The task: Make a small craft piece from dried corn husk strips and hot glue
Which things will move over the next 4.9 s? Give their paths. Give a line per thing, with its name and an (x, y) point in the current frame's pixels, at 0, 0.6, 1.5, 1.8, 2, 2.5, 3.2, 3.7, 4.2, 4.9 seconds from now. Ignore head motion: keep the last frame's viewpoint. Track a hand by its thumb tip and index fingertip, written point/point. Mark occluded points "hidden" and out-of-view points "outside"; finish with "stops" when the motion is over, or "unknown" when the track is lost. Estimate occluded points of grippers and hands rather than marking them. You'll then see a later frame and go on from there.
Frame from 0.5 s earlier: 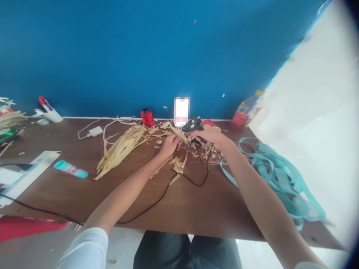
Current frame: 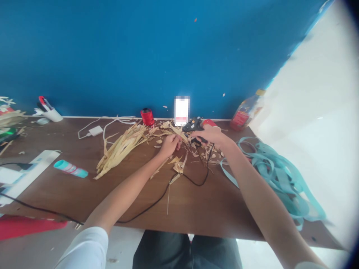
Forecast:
black hot glue gun: (197, 123) (200, 121) (223, 113) (225, 116) (226, 121) (224, 129) (223, 132) stops

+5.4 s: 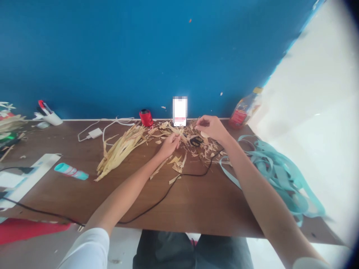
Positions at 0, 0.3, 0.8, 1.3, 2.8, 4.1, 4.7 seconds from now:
left hand: (181, 137)/(182, 139) (180, 137)/(181, 140) (179, 139)/(182, 142) (179, 139)/(183, 143) (181, 138)/(181, 145) stops
right hand: (195, 128)/(197, 126) (187, 131)/(188, 128) (183, 136)/(184, 133) (184, 136)/(184, 133) (185, 136)/(186, 133) (183, 138)/(185, 137) (184, 138)/(184, 137)

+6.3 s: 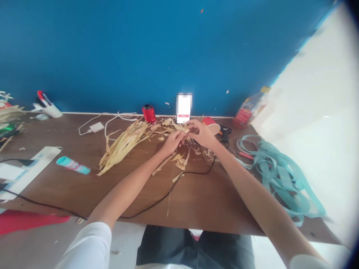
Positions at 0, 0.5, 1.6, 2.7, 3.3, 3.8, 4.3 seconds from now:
left hand: (186, 132)/(186, 139) (184, 132)/(184, 136) (185, 135)/(186, 135) (181, 131)/(179, 135) (180, 134)/(177, 140) (179, 131)/(179, 137) (179, 131)/(179, 134)
right hand: (189, 134)/(186, 123) (189, 133)/(187, 126) (190, 132)/(187, 133) stops

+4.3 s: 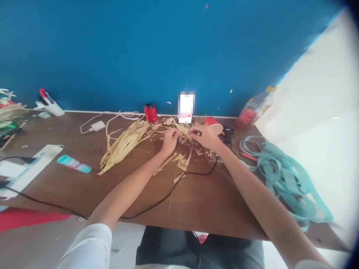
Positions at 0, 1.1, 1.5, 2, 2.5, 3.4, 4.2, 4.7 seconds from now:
left hand: (180, 130)/(181, 134) (182, 133)/(182, 134) (177, 130)/(179, 138) (180, 131)/(182, 133) (190, 136)/(189, 139) stops
right hand: (192, 134)/(189, 135) (192, 134)/(189, 135) (192, 134)/(189, 135) (192, 134)/(189, 135) (192, 134)/(190, 135) (191, 135)/(190, 136) (195, 134)/(191, 132) (199, 122)/(200, 127)

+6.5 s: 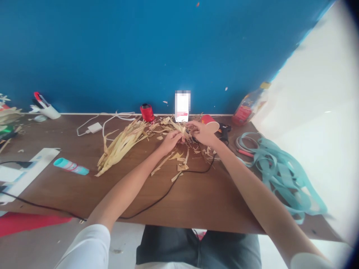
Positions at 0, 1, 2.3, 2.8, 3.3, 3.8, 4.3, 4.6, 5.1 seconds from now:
left hand: (184, 133)/(185, 139) (173, 127)/(174, 133) (183, 132)/(182, 134) (186, 134)/(187, 135) (186, 136)/(185, 137) (186, 136)/(185, 138) (186, 136)/(184, 138) (187, 137)/(185, 138) (180, 130)/(178, 124)

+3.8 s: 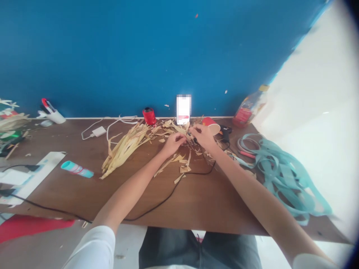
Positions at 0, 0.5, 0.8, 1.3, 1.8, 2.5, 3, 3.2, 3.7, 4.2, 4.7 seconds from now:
left hand: (187, 139)/(186, 140) (187, 139)/(186, 140) (188, 139)/(187, 140) (182, 132)/(180, 127) (181, 132)/(180, 132) (182, 133)/(181, 133) (181, 132)/(181, 133) (182, 133)/(181, 133) stops
right hand: (191, 128)/(193, 134) (190, 132)/(189, 131) (188, 132)/(187, 133) (185, 136)/(186, 138) (185, 139)/(184, 141) (186, 138)/(185, 140) (185, 136)/(184, 139) stops

